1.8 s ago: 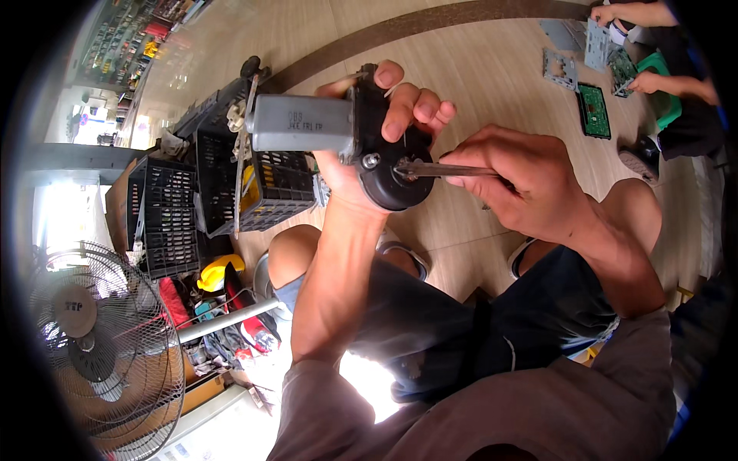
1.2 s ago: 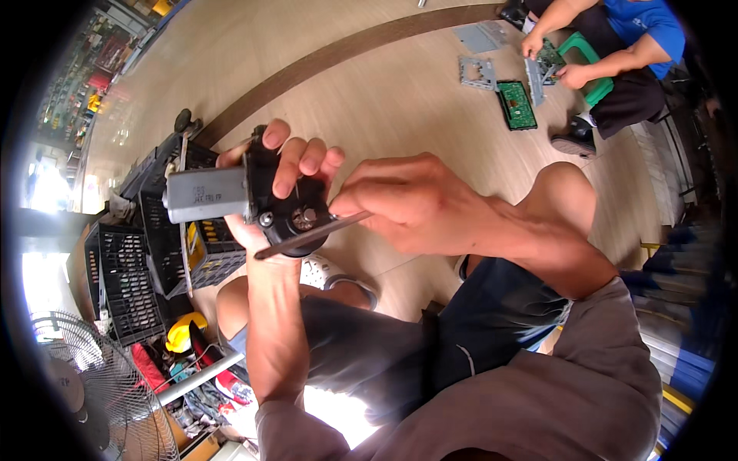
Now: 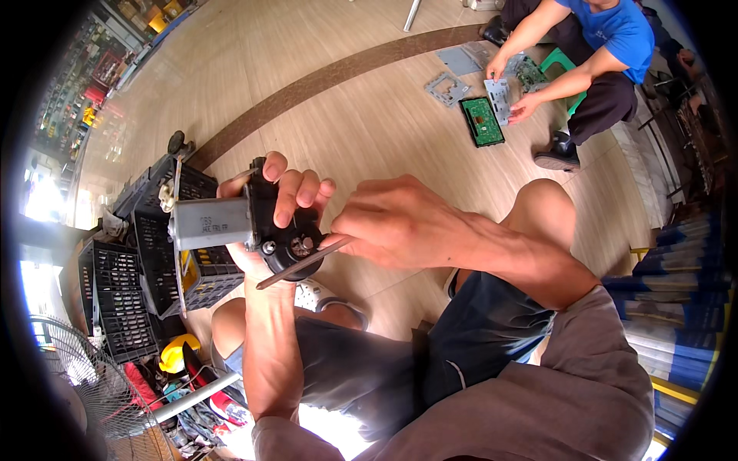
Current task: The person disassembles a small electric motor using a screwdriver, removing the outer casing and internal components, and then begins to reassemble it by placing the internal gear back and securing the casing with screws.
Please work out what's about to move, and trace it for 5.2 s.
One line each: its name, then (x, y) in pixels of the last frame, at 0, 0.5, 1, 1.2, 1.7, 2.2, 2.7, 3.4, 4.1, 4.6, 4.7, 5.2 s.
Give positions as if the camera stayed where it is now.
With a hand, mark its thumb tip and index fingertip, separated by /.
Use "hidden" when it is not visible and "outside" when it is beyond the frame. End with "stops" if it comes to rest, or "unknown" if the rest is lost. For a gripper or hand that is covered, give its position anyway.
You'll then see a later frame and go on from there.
grey electric motor with black gear housing: (251, 222) (245, 221) (248, 220) (249, 221) (247, 215) (239, 202) (226, 209) (231, 219) (240, 209) (270, 211) (272, 211) (276, 211)
red-handled screwdriver: (339, 244) (347, 249) (357, 242) (342, 239) (348, 230) (392, 129) (425, 239) (412, 248) (366, 75) (355, 157) (355, 163) (343, 176)
silver mounting bolt: hidden hidden (327, 235) (325, 233) (321, 229) (314, 217) (298, 198) (311, 200) (315, 192) (339, 203) stops
silver mounting bolt: hidden hidden hidden hidden hidden (411, 243) (411, 243) hidden hidden (283, 185) (283, 185) (284, 191)
left hand: (228, 176)/(268, 175) (223, 176)/(260, 177) (227, 174)/(262, 175) (229, 175)/(264, 176) (225, 167)/(269, 156) (221, 160)/(252, 154) (212, 166)/(239, 156) (196, 174)/(224, 163) (204, 159)/(229, 159) (237, 155)/(271, 150) (237, 153)/(275, 147) (244, 152)/(285, 146)
right hand: (341, 247)/(352, 232) (333, 248)/(333, 231) (341, 244)/(336, 228) (343, 241)/(336, 228) (338, 239)/(345, 227) (381, 135)/(393, 144) (422, 244)/(421, 243) (415, 251)/(415, 247) (335, 109)/(330, 105) (328, 178)/(322, 168) (326, 179)/(319, 167) (328, 186)/(317, 173)

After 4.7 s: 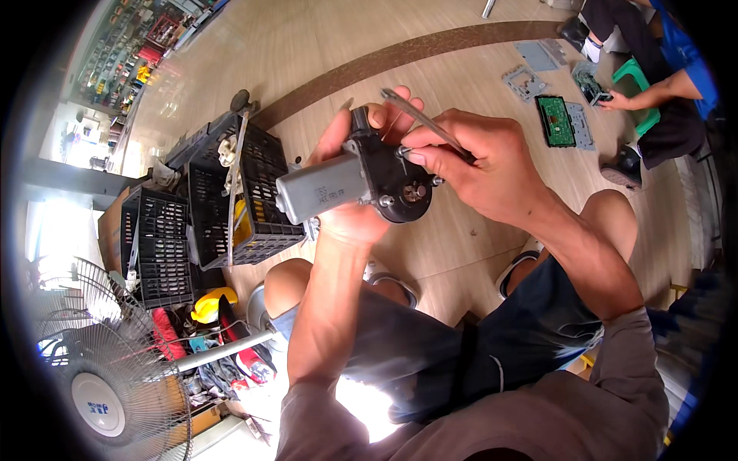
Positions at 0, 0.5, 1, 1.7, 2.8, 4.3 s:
grey electric motor with black gear housing: (362, 177) (367, 178) (371, 179) (377, 182) stops
red-handled screwdriver: (453, 143) (442, 154) (440, 155) (435, 151) (448, 173) (423, 187)
silver mounting bolt: (404, 152) (408, 158) (412, 161) hidden (420, 161) hidden
left hand: (330, 113)/(376, 112) (338, 112)/(387, 113) (349, 112)/(390, 121) (356, 118)/(400, 123) (357, 116)/(395, 126) (365, 125)/(401, 132)
right hand: (422, 153)/(416, 140) (424, 161)/(417, 146) (423, 164)/(421, 148) (423, 164)/(428, 146) (426, 170)/(427, 154) (433, 175)/(447, 169)

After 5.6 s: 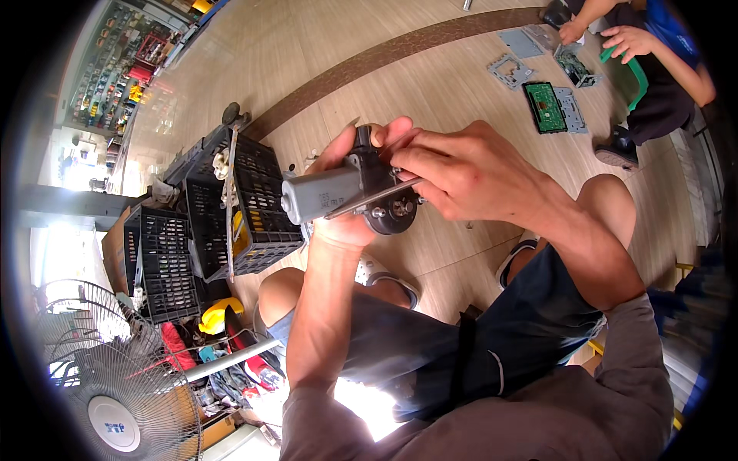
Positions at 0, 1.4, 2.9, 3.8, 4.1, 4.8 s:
grey electric motor with black gear housing: (354, 188) (367, 177) (320, 154) (336, 182) (341, 184) (370, 175)
red-handled screwdriver: (405, 184) (452, 162) (472, 231) (467, 234) (468, 228) (456, 112)
left hand: (343, 131)/(376, 138) (352, 125)/(376, 133) (312, 129)/(343, 145) (299, 131)/(348, 177) (301, 138)/(349, 181) (322, 123)/(379, 151)
right hand: (410, 177)/(415, 163) (406, 185)/(401, 134) (463, 232)/(474, 226) (463, 234)/(467, 228) (463, 237)/(467, 229) (451, 116)/(457, 114)

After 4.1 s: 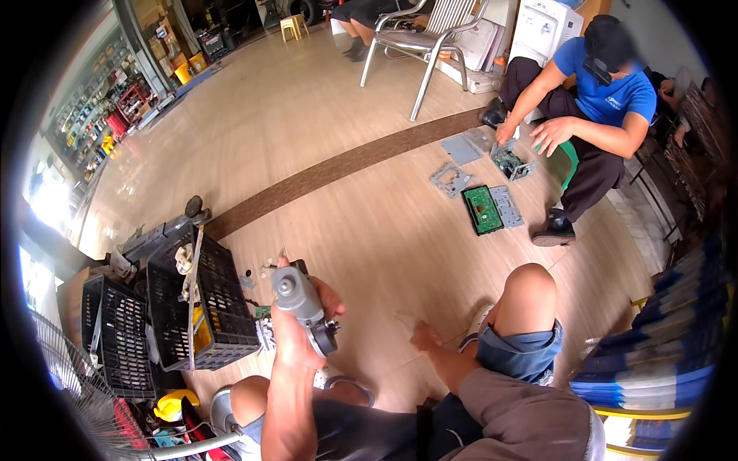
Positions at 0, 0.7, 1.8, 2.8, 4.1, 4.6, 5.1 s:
grey electric motor with black gear housing: (303, 304) (327, 297) (393, 317) (391, 312) (380, 303) stops
red-handled screwdriver: (415, 330) (397, 227) (414, 247) (408, 255) (391, 262) (391, 259) (417, 222)
small thin casing screw: hidden hidden (391, 282) (386, 290) (371, 283) (372, 284) (378, 278)
left hand: (269, 262)/(310, 302) (288, 252)/(334, 277) (336, 264)/(387, 281) (337, 266)/(360, 302) (347, 275)/(347, 294) (324, 270)/(347, 300) (313, 266)/(346, 298)
right hand: (411, 338)/(415, 330) (393, 231)/(399, 228) (399, 287)/(397, 278) (396, 291)/(395, 284) (375, 284)/(390, 282) (373, 285)/(400, 288) (387, 238)/(391, 245)

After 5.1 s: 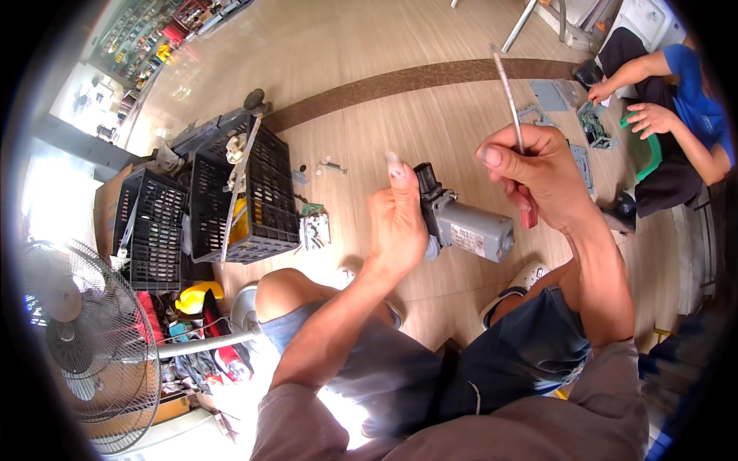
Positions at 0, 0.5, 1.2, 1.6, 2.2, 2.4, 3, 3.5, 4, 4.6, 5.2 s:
grey electric motor with black gear housing: (454, 220) (461, 217) (465, 225) (465, 227) (466, 227) (467, 228) (459, 224) (457, 224) (461, 222) (434, 208) (443, 220)
red-handled screwdriver: (520, 143) (511, 171) (494, 186) (493, 187) (490, 185) (493, 185) (481, 196) (482, 194) (487, 189) (514, 176) (567, 98)
small thin casing screw: (462, 193) (474, 188) (458, 208) (458, 209) (458, 208) (461, 209) (450, 203) (446, 201) hidden hidden hidden
left hand: (393, 160)/(417, 206) (410, 157)/(429, 206) (427, 164)/(427, 207) (429, 166)/(429, 208) (435, 166)/(431, 208) (438, 169)/(432, 210) (429, 165)/(428, 198) (427, 165)/(427, 196) (427, 163)/(429, 204) (377, 147)/(422, 176) (405, 155)/(427, 191)
right hand: (485, 150)/(484, 160) (488, 198)/(479, 179) (474, 212)/(470, 198) (473, 214)/(468, 199) (474, 212)/(475, 200) (475, 212)/(478, 200) (466, 208)/(474, 200) (457, 205)/(473, 194) (462, 194)/(482, 193) (507, 186)/(497, 153) (616, 84)/(608, 68)

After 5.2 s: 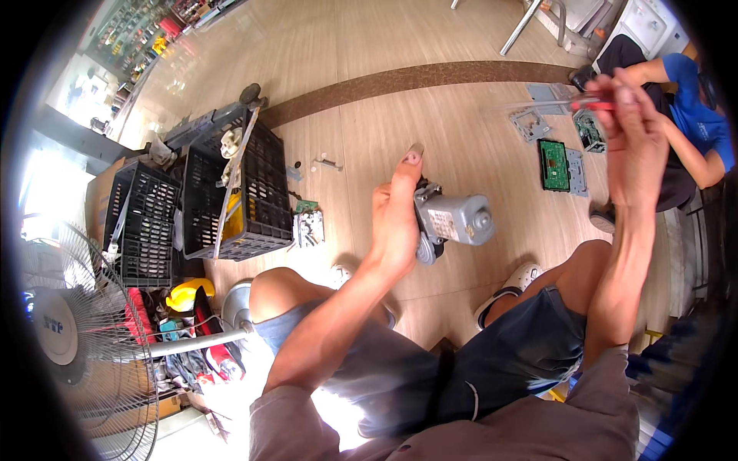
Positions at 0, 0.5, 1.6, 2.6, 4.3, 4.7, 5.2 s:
grey electric motor with black gear housing: (445, 218) (473, 226) (470, 230) (467, 227) (449, 209) (447, 206) (454, 211)
red-handled screwdriver: (570, 103) (615, 209) (591, 217) (576, 215) (544, 190) (543, 190) (552, 192)
small thin casing screw: hidden (467, 207) (455, 208) (445, 203) (425, 188) (422, 186) (430, 190)
left hand: (410, 151)/(429, 189) (436, 155)/(452, 203) (441, 155)/(436, 217) (437, 153)/(434, 218) (430, 155)/(435, 205) (426, 154)/(433, 202) (435, 158)/(439, 203)
right hand: (619, 92)/(610, 76) (718, 262)/(712, 178) (711, 271)/(672, 175) (686, 277)/(704, 189) (603, 221)/(641, 147) (595, 239)/(633, 169) (604, 207)/(642, 155)

